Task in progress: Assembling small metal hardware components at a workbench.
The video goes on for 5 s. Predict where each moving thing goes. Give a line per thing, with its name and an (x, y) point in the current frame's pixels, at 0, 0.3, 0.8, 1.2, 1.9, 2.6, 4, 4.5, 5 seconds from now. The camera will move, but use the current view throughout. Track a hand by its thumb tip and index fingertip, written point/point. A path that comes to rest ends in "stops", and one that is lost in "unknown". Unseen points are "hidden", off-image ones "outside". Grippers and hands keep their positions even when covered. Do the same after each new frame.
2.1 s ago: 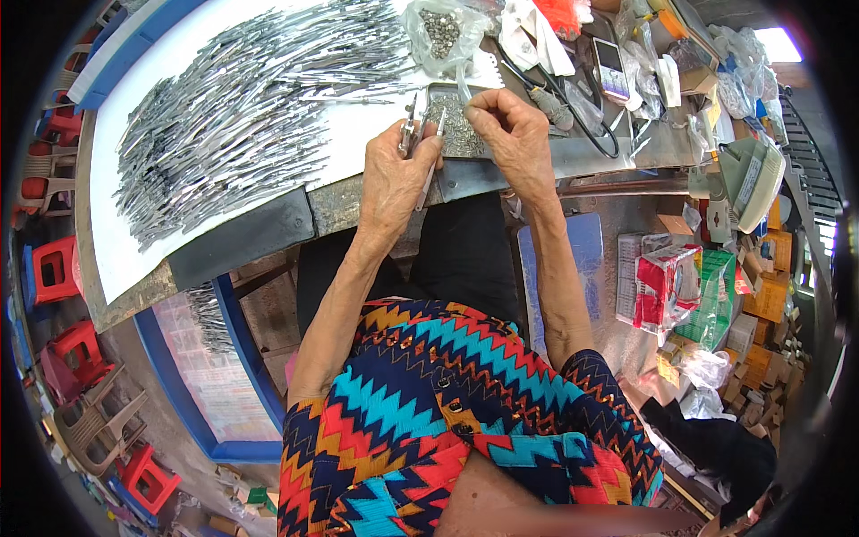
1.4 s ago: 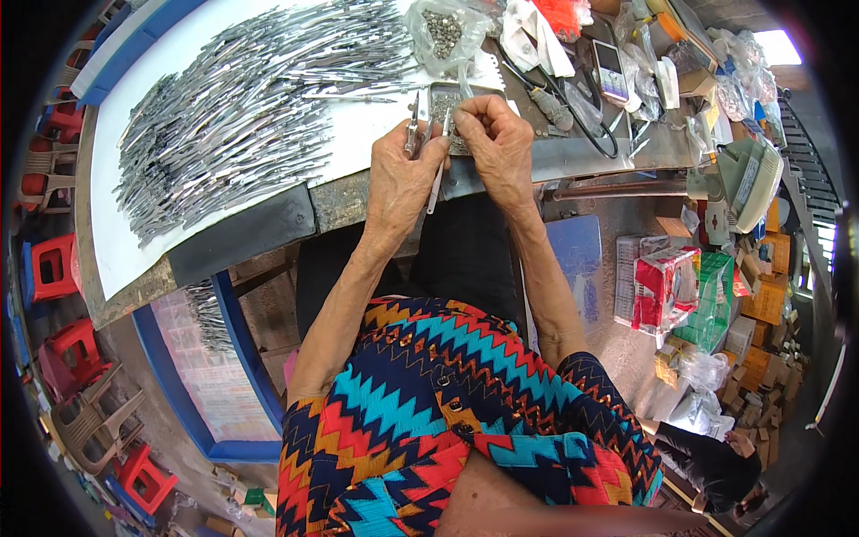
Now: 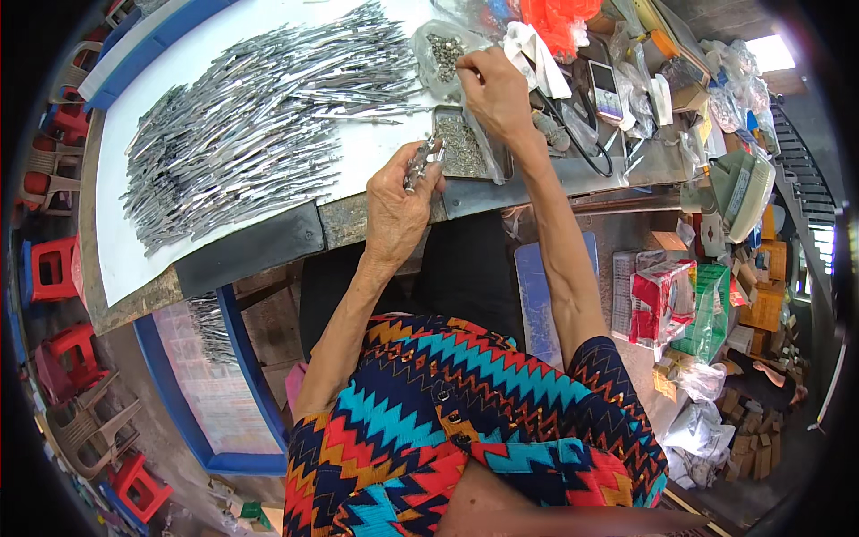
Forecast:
bunch of slim metal rods: (417, 165) (410, 164) (394, 163) (399, 162) (404, 167) (422, 167) (409, 162) (432, 165) (413, 166)
slim metal rod: (435, 156) (428, 155) (418, 156) (427, 157) (438, 158) (441, 149) (449, 153) (451, 156) (453, 160)
left hand: (441, 163)/(442, 144) (433, 162)/(435, 146) (423, 161)/(426, 148) (430, 162)/(433, 154) (434, 166)/(437, 157) (443, 161)/(443, 153) (443, 159)/(448, 151) (447, 159)/(445, 147) (450, 165)/(453, 157)
right hand: (462, 67)/(464, 62) (448, 72)/(450, 70) (453, 67)/(461, 67) (453, 146)/(452, 137) (451, 156)/(454, 144) (456, 145)/(458, 125) (465, 147)/(470, 121) (459, 146)/(467, 126) (471, 159)/(485, 134)

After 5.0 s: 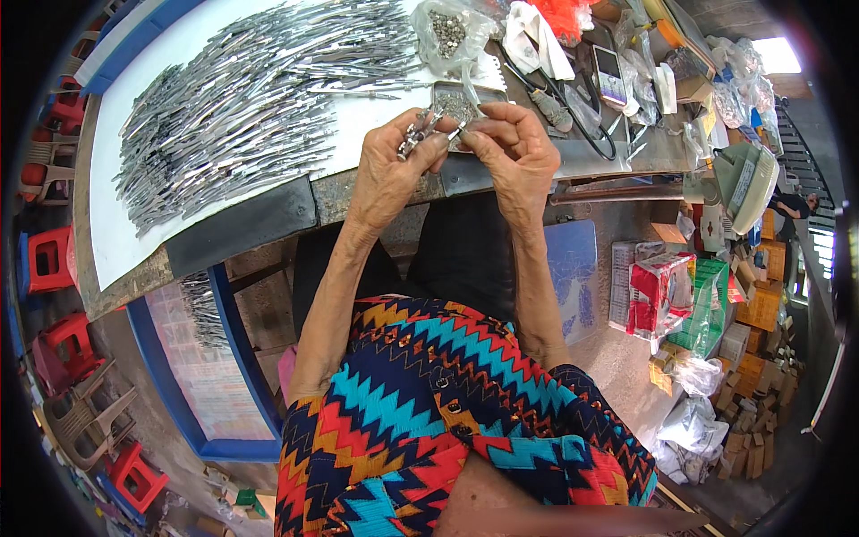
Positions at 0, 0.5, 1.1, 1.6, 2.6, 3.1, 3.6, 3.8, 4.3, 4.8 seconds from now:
bunch of slim metal rods: (411, 140) (431, 145) (426, 143) (412, 141) (418, 146) (433, 153) (384, 127) (337, 111) hidden hidden
slim metal rod: (452, 134) hidden hidden (446, 133) hidden hidden (413, 165) (368, 140) hidden hidden
left hand: (449, 139)/(453, 131) (449, 149)/(454, 128) (446, 135)/(447, 123) (445, 136)/(447, 126) (444, 143)/(444, 130) (452, 152)/(449, 139) (415, 123)/(421, 116) (366, 101)/(375, 97) (379, 98)/(362, 85) (363, 108)/(370, 82)
right hand: (471, 135)/(486, 110) (469, 125)/(481, 102) (460, 118)/(461, 107) (475, 106)/(460, 100) (452, 126)/(466, 103) (466, 124)/(464, 109) (458, 111)/(453, 102) (461, 116)/(459, 104) (471, 123)/(467, 113) (475, 121)/(473, 114)

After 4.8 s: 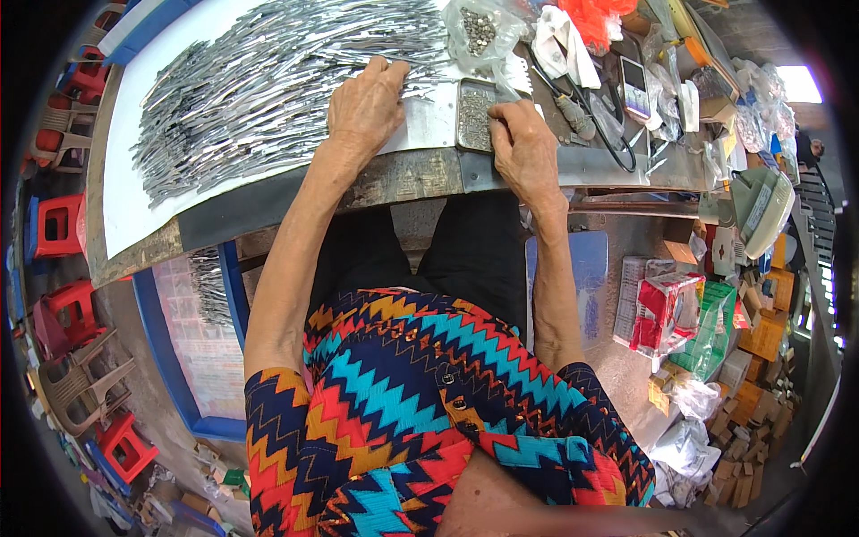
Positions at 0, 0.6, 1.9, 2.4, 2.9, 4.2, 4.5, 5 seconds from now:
bunch of slim metal rods: hidden (413, 78) (429, 121) (429, 123) (440, 129) (437, 132) (427, 130) (410, 125)
slim metal rod: hidden (446, 97) (465, 155) (460, 162) (465, 156) (457, 130) (451, 127) (436, 124)
left hand: (389, 99)/(399, 74) (444, 85)/(443, 88) (465, 131)/(467, 123) (463, 135)/(471, 128) (469, 141)/(473, 131) (461, 137)/(468, 126) (452, 134)/(463, 125) (442, 131)/(447, 119)
right hand: (500, 121)/(499, 114) (494, 123)/(498, 119) (498, 123)/(495, 122) (494, 126)/(491, 127) (495, 130)/(493, 127) (489, 43)/(487, 38) (477, 48)/(477, 42) (484, 38)/(488, 40)

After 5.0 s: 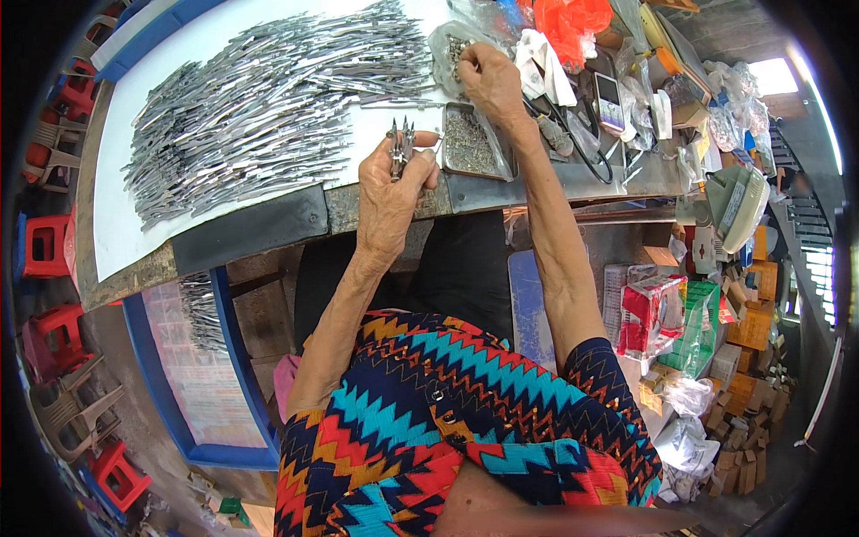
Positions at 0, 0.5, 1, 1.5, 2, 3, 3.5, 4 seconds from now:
bunch of slim metal rods: (400, 149) (403, 150) (417, 156) (409, 154) (432, 152) (410, 151) (435, 163) (433, 164)
slim metal rod: (424, 148) (428, 150) (448, 153) (453, 160) (455, 143) hidden hidden hidden
left hand: (431, 154)/(434, 143) (435, 155)/(439, 144) (442, 162)/(448, 151) (445, 164)/(454, 154) (450, 152)/(452, 142) (443, 154)/(449, 144) (457, 163)/(461, 151) (455, 165)/(454, 154)
right hand: (465, 62)/(468, 63) (461, 137)/(461, 127) (462, 151)/(467, 139) (472, 150)/(476, 128) (463, 137)/(463, 123) (469, 135)/(470, 119) (472, 139)/(477, 124) (468, 131)/(458, 130)

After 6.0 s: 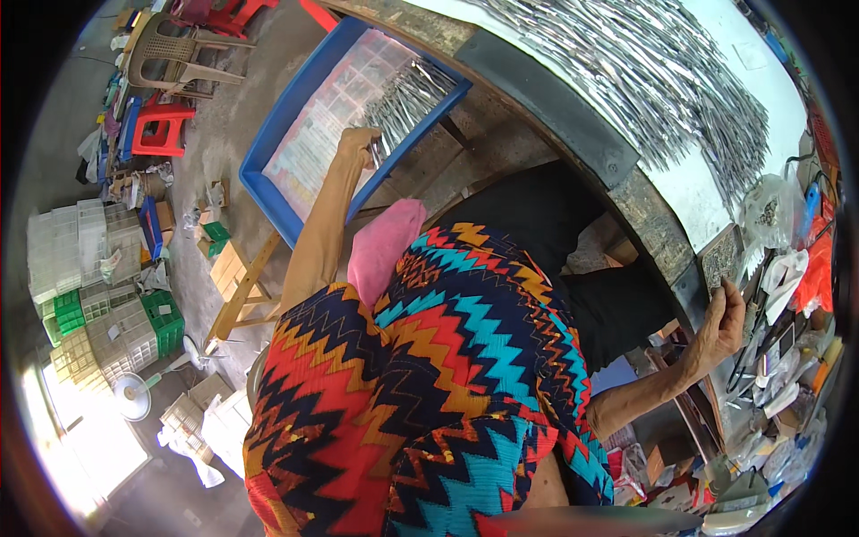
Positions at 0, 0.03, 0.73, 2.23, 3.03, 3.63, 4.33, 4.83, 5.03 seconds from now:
left hand: (379, 134)/(376, 138) (380, 132)/(376, 137) (374, 148)/(367, 150) (382, 141)/(378, 118) (384, 125)/(373, 134) (377, 118)/(372, 132) (409, 100)/(402, 89) (724, 188)/(733, 189) (719, 189)/(728, 192)
right hand: (723, 292)/(726, 282) (722, 293)/(726, 283) (713, 306)/(717, 297) (707, 308)/(708, 300) (704, 312)/(707, 305) (718, 307)/(724, 302) (721, 276)/(724, 277) stops

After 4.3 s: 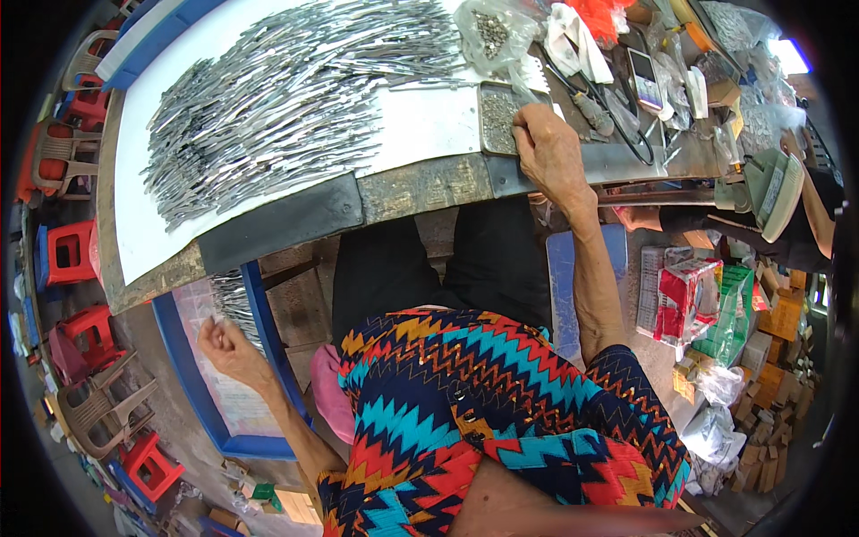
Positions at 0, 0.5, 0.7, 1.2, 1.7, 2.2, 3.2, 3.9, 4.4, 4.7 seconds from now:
slim metal rod: hidden hidden hidden hidden hidden (474, 71) (491, 131) stops
left hand: (226, 320)/(217, 318) (424, 89)/(430, 79) (435, 87)/(442, 78) (433, 88)/(434, 75) (430, 81)/(431, 72) (473, 79)/(468, 76) (496, 135)/(493, 134) (489, 137)/(487, 131) stops
right hand: (522, 127)/(525, 123) (525, 126)/(529, 126) (526, 129)/(527, 126) (520, 129)/(522, 127) (524, 128)/(526, 125) (526, 120)/(524, 123) (527, 117)/(523, 120) (511, 119)/(512, 117) (504, 121)/(497, 112) (503, 125)/(497, 113)

